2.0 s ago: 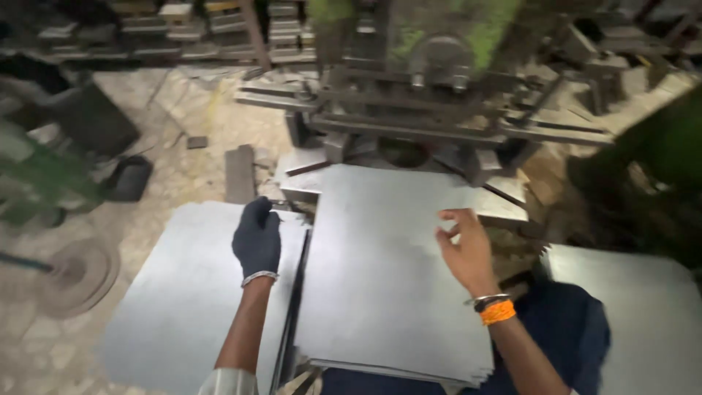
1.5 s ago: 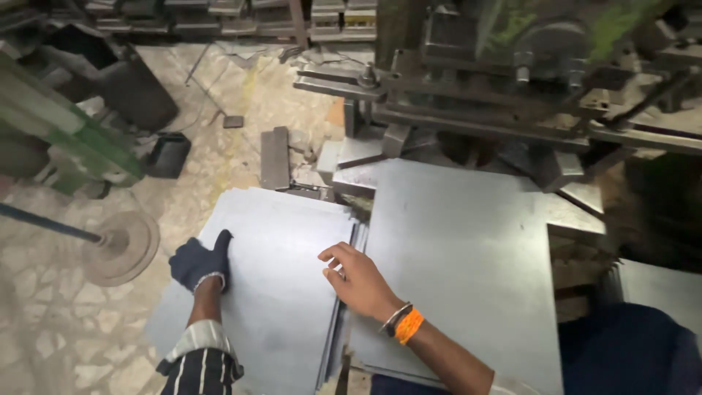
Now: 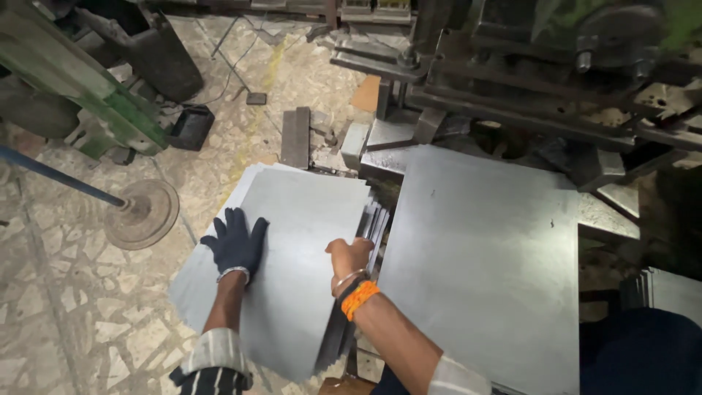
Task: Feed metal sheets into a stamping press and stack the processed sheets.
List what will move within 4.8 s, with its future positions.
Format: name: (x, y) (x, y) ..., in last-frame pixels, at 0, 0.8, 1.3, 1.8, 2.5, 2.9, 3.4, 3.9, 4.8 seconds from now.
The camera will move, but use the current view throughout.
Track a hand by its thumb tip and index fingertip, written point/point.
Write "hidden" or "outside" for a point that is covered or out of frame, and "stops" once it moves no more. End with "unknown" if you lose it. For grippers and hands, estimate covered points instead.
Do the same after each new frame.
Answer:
grey metal sheet: (294, 269) (531, 245) (536, 214) (548, 177) (554, 171) (553, 176) (558, 207) (542, 305) (542, 305)
grey metal sheet: hidden (278, 240) (278, 240) (278, 240) (278, 240) (278, 240) (278, 240) (278, 240) (296, 262)
left hand: (264, 218)/(238, 210) (429, 227)/(418, 207) (448, 201)/(430, 190) (466, 142)/(446, 142) (474, 137)/(449, 138) (477, 133)/(451, 133) (473, 175)/(434, 162) (392, 222)/(384, 207) (254, 204)/(226, 189)
right hand: (330, 249)/(356, 242) (621, 247)/(635, 212) (627, 225)/(628, 208) (626, 162)/(625, 157) (625, 158)/(623, 158) (622, 161)/(620, 159) (630, 202)/(641, 177) (603, 274)/(633, 243) (340, 262)/(359, 235)

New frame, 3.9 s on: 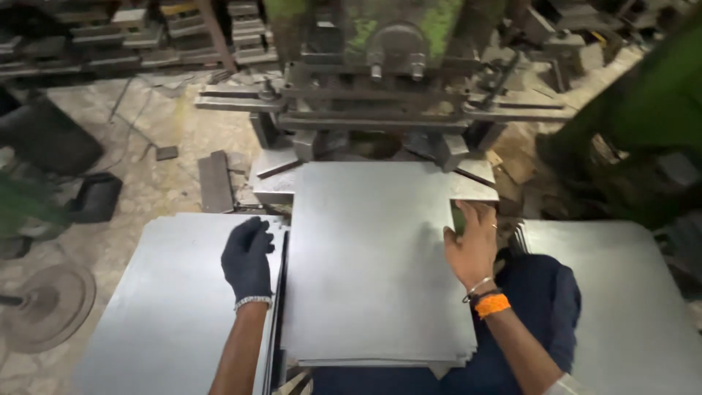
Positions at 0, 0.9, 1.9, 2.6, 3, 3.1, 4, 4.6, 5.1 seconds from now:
grey metal sheet: (181, 305) (208, 299) (168, 270) (391, 211) (388, 172) (385, 173) (387, 179) (384, 179) (390, 189)
left hand: (267, 233)/(257, 222) (145, 252)/(108, 244) (66, 235)/(66, 255) (331, 208)/(324, 197) (333, 145)/(323, 146) (333, 139)/(323, 140) (330, 148)/(325, 145) (339, 141)/(320, 152) (340, 166)/(320, 156)
right hand: (445, 232)/(456, 202) (243, 285)/(262, 255) (222, 265)/(257, 233) (468, 191)/(469, 178) (467, 141)/(463, 139) (462, 138)/(462, 135) (458, 139)/(459, 138) (455, 139)/(457, 141) (462, 162)/(460, 144)

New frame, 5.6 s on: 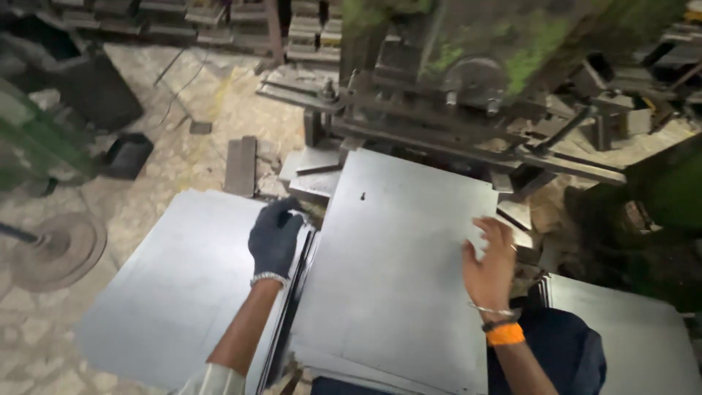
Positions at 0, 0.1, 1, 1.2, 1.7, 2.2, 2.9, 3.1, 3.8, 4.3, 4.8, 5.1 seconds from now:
grey metal sheet: (186, 291) (186, 291) (201, 280) (179, 262) (344, 250) (418, 214) (422, 194) (423, 196) (417, 199) (412, 283) (400, 266) (400, 266)
left hand: (302, 219)/(297, 206) (285, 214)/(280, 200) (139, 229)/(113, 241) (96, 205)/(86, 229) (253, 202)/(265, 200) (363, 190)/(347, 172) (375, 154)/(360, 151) (374, 156)/(359, 152) (375, 153)/(362, 150) (356, 257)/(344, 235) (302, 218)/(305, 206) (262, 217)/(256, 200)
right hand: (463, 246)/(471, 221) (421, 232)/(424, 207) (235, 295)/(248, 269) (237, 262)/(262, 234) (421, 257)/(428, 254) (498, 211)/(504, 205) (495, 175)/(497, 175) (495, 177)/(497, 176) (492, 174)/(494, 168) (495, 281)/(498, 263) (448, 262)/(455, 239) (312, 241)/(306, 228)

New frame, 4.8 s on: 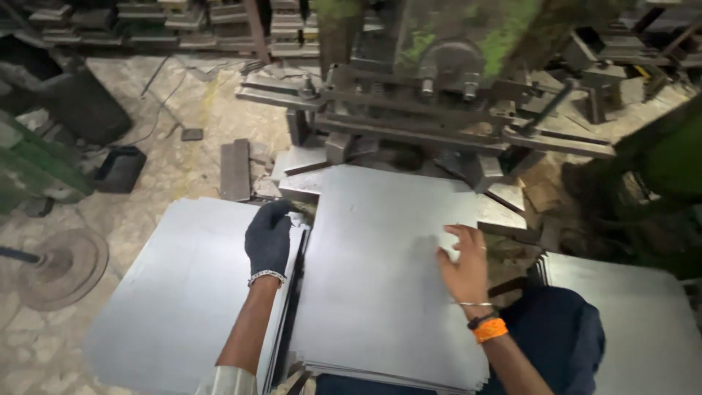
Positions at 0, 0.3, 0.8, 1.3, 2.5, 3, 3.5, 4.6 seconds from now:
grey metal sheet: (192, 296) (192, 296) (200, 281) (185, 259) (410, 183) (411, 178) (414, 179) (406, 179)
left hand: (287, 220)/(289, 208) (247, 222)/(240, 205) (167, 233)/(123, 239) (91, 202)/(87, 219) (342, 152)/(343, 147) (353, 146)/(344, 145) (364, 145)/(343, 147) (364, 138)/(338, 143)
right hand: (438, 252)/(443, 228) (298, 243)/(290, 230) (254, 276)/(263, 251) (249, 276)/(251, 242) (486, 171)/(488, 163) (480, 156)/(484, 154) (481, 154)/(485, 154) (482, 152)/(481, 149)

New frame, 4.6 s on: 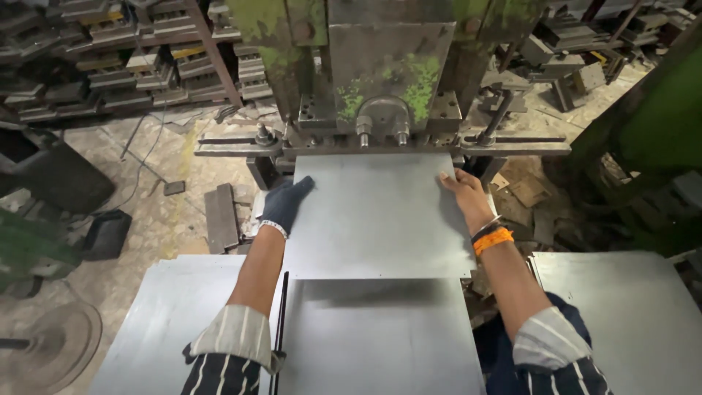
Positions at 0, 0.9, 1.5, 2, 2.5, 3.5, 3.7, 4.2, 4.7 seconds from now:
grey metal sheet: (375, 211) (377, 300) (380, 307) stops
grey metal sheet: (175, 320) (175, 320) (175, 320) (203, 346) (179, 332) (383, 203) (383, 196) (383, 201) (378, 202)
left hand: (322, 181)/(302, 186) (288, 274)/(275, 256) (266, 259)/(261, 251) (149, 298)/(124, 318) (86, 281)/(87, 305) (327, 195)/(315, 185) (327, 183)/(314, 178) (327, 188)/(312, 185) (325, 184)/(309, 180)
right hand: (443, 174)/(442, 170) (446, 294)/(464, 260) (277, 291)/(275, 263) (234, 316)/(230, 299) (267, 289)/(263, 281) (450, 171)/(455, 164) (449, 165)/(454, 163) (449, 176)/(450, 166) (439, 174)/(446, 175)

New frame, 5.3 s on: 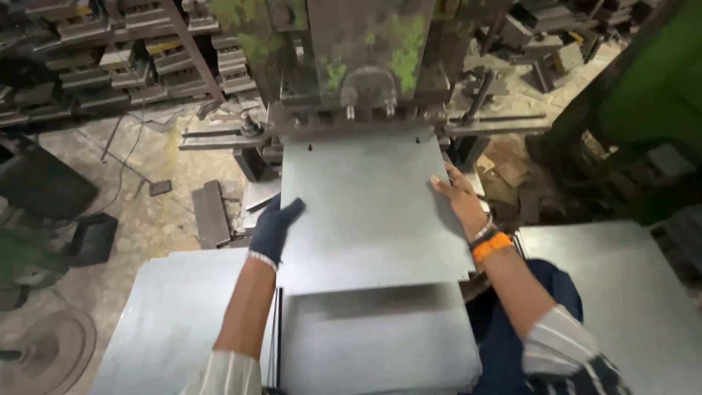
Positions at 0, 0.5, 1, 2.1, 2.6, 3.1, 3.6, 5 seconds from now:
grey metal sheet: (369, 208) (376, 297) (371, 290) (360, 269) stops
grey metal sheet: (175, 324) (175, 324) (175, 324) (175, 324) (112, 334) (124, 329) (45, 341) (374, 180)
left hand: (306, 200)/(290, 190) (305, 310)/(292, 283) (326, 282)/(281, 251) (141, 301)/(95, 319) (154, 290)/(117, 286) (137, 289)/(101, 312) (18, 299)/(22, 329) (312, 164)/(303, 166)
right hand: (435, 178)/(439, 165) (446, 279)/(456, 256) (421, 284)/(454, 250) (218, 290)/(220, 257) (222, 329)/(235, 293) (218, 349)/(233, 315) (214, 334)/(235, 301) (428, 158)/(435, 157)

